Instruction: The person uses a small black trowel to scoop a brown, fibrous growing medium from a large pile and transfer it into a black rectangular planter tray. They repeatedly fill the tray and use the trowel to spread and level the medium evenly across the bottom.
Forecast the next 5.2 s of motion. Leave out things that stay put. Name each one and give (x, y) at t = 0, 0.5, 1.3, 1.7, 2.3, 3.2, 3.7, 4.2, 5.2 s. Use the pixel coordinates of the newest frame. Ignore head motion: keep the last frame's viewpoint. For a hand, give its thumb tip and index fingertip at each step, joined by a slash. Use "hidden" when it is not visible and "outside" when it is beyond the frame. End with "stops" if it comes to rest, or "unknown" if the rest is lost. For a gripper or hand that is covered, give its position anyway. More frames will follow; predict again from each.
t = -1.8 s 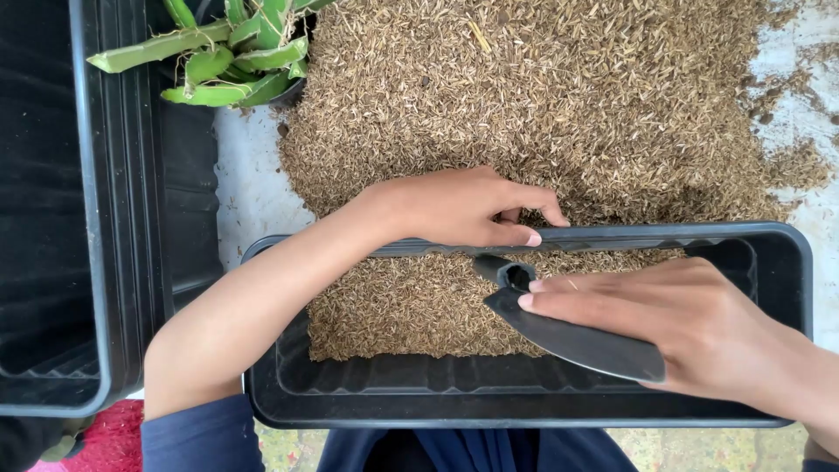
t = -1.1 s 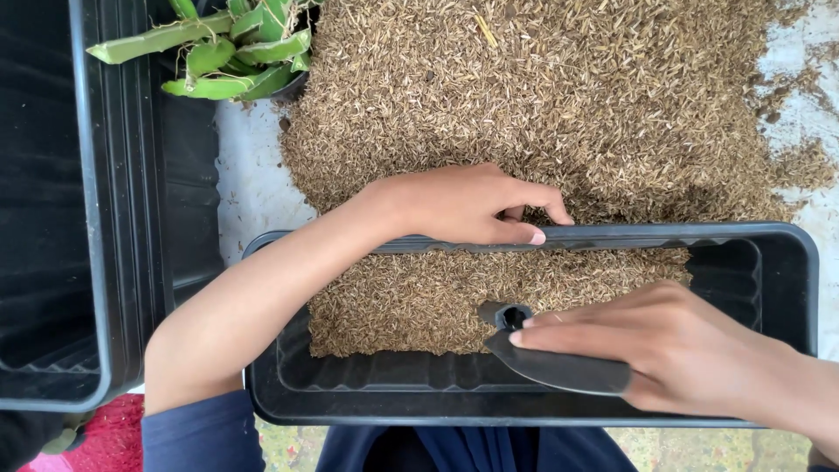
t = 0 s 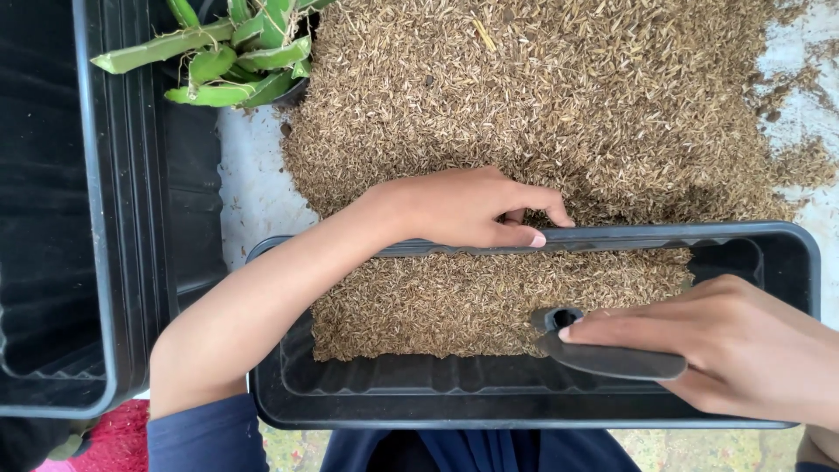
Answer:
small black trowel: (603, 355) (622, 327) (624, 379) (590, 365) (656, 338) (668, 332) (721, 379) (657, 389) (729, 361)
black rectangular planter tray: (532, 326) (534, 327) (532, 327) (534, 325) (528, 326) (495, 331) stops
left hand: (536, 249)/(567, 235) (537, 246)/(566, 235) (540, 248)/(568, 236) (539, 248)/(569, 234) (561, 246)/(593, 226) (525, 258)/(561, 248) (535, 258)/(573, 242) stops
right hand: (678, 354)/(572, 331) (664, 336)/(597, 302) (720, 386)/(598, 354) (667, 366)/(564, 340) (681, 352)/(626, 311) (692, 338)/(649, 310) (757, 373)/(684, 344) (741, 436)/(626, 365) (758, 377)/(699, 342)

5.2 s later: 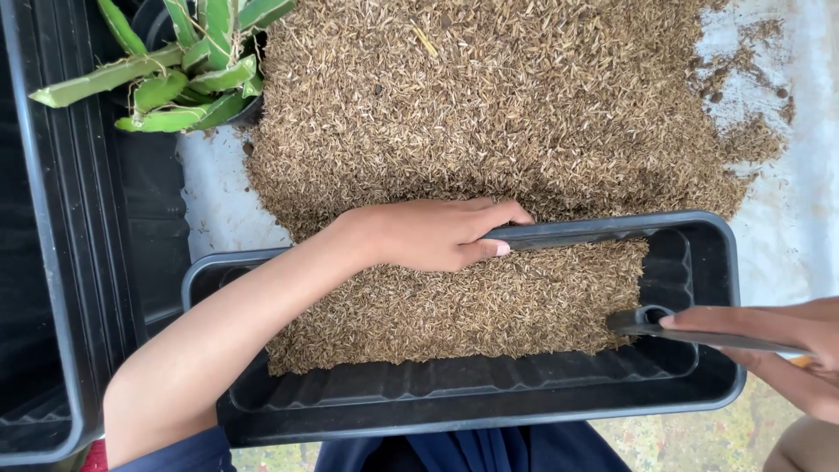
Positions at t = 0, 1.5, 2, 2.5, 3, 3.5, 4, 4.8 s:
small black trowel: (695, 336) (747, 269) (717, 284) (632, 287) (567, 299) (552, 319) (589, 307) (574, 321)
left hand: (498, 253)/(530, 235) (511, 240)/(543, 222) (517, 236)/(575, 217) (520, 235)/(576, 216) (521, 237)/(570, 221) stops
right hand: (722, 348)/(666, 320) (770, 287)/(806, 264) (720, 282)/(728, 269) (626, 299)/(615, 271) (576, 311)/(550, 279) (563, 329)/(535, 297) (608, 324)/(580, 293) (586, 336)/(559, 306)

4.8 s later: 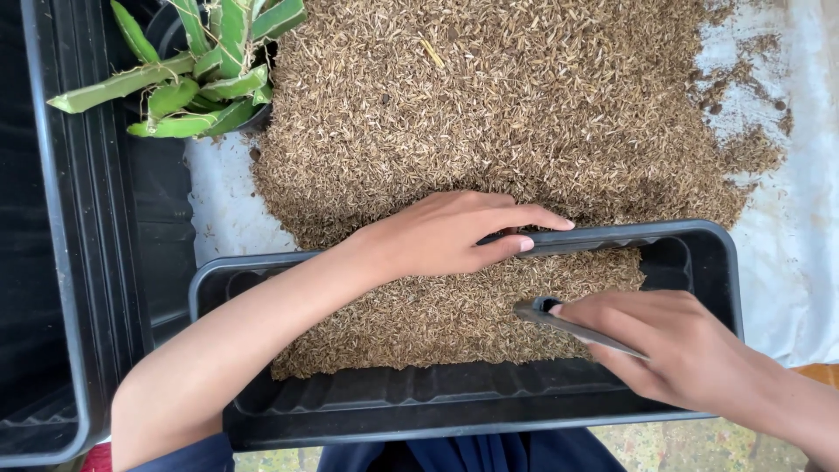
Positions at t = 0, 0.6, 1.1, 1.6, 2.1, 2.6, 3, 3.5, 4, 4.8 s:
small black trowel: (577, 329) (588, 365) (616, 357) (632, 307) (631, 330) (689, 340) (719, 332) (678, 311) (694, 295) (739, 288)
right hand: (588, 343)/(562, 314) (597, 373)/(560, 344) (633, 370)/(599, 340) (642, 321)/(615, 293) (650, 344)/(612, 322) (696, 348)/(670, 327) (733, 335)/(708, 313) (679, 316)/(663, 295) (694, 300)/(681, 278) (769, 300)/(745, 266)

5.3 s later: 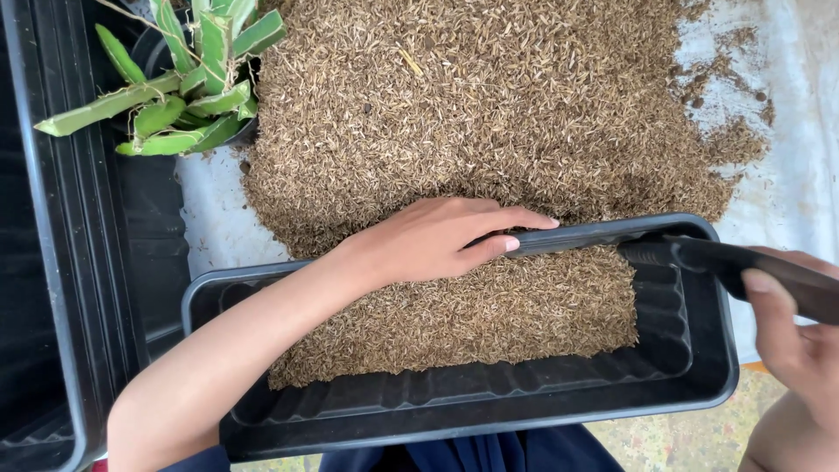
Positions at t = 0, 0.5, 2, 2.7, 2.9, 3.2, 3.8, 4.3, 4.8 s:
small black trowel: (734, 269) (692, 274) (718, 345) (698, 359) (694, 356) (661, 325) (623, 372) (656, 392) (591, 325)
right hand: (758, 273)/(756, 261) (694, 279)/(683, 258) (739, 357)/(689, 327) (722, 359)/(662, 332) (725, 368)/(660, 327) (668, 329)/(637, 304) (646, 391)/(593, 344) (691, 417)/(608, 369) (625, 347)/(563, 301)

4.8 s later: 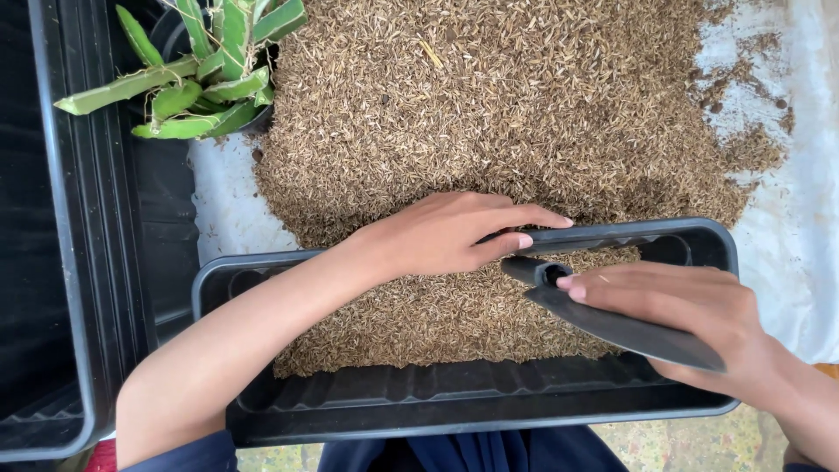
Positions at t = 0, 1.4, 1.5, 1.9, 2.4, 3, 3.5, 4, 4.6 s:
small black trowel: (606, 323) (587, 363) (557, 362) (528, 369) (501, 338) (516, 340) (513, 367) (498, 366) (487, 390)
right hand: (641, 345)/(576, 298) (599, 373)/(556, 336) (572, 355)/(531, 342) (538, 383)/(495, 341) (502, 346)/(473, 312) (521, 359)/(490, 311) (520, 384)/(482, 344) (502, 371)/(466, 340) (499, 396)/(455, 371)

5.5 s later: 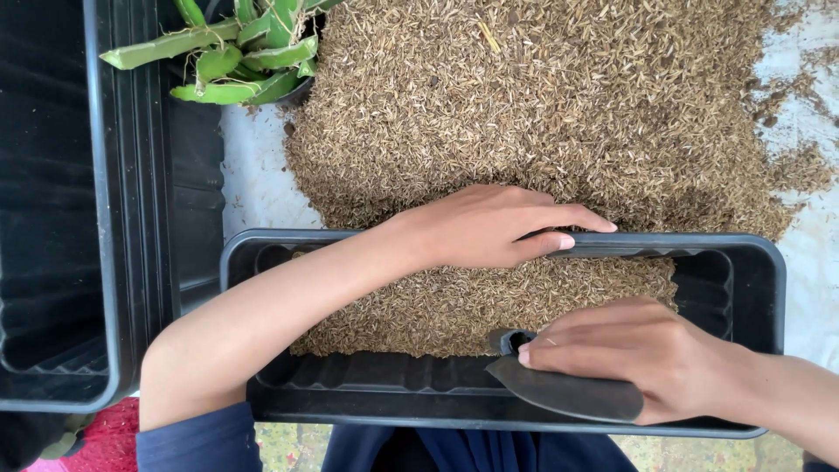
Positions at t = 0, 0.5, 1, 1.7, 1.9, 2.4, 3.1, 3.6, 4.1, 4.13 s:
small black trowel: (561, 385) (543, 370) (597, 373) (555, 330) (579, 322) (625, 370) (681, 308) (753, 301) (792, 323) (786, 332)
black rectangular planter tray: (501, 332) (502, 331) (500, 332) (502, 330) (500, 330) (499, 330) (500, 332) (496, 330) (543, 339) (543, 339)
left hand: (566, 243)/(609, 225) (569, 244)/(611, 226) (566, 240)/(611, 225) (572, 243)/(612, 232) (569, 242)/(614, 228) (567, 239)/(614, 226) (570, 240)/(615, 227) (567, 240)/(611, 225) (522, 176)/(573, 137) (498, 181)/(550, 138)
right hand: (576, 397)/(528, 361) (549, 389)/(518, 342) (626, 362)/(569, 350) (561, 337)/(530, 307) (589, 324)/(556, 300) (667, 391)/(596, 346) (701, 323)/(671, 297) (759, 307)/(737, 272) (814, 329)/(780, 303) (798, 335)/(763, 305)

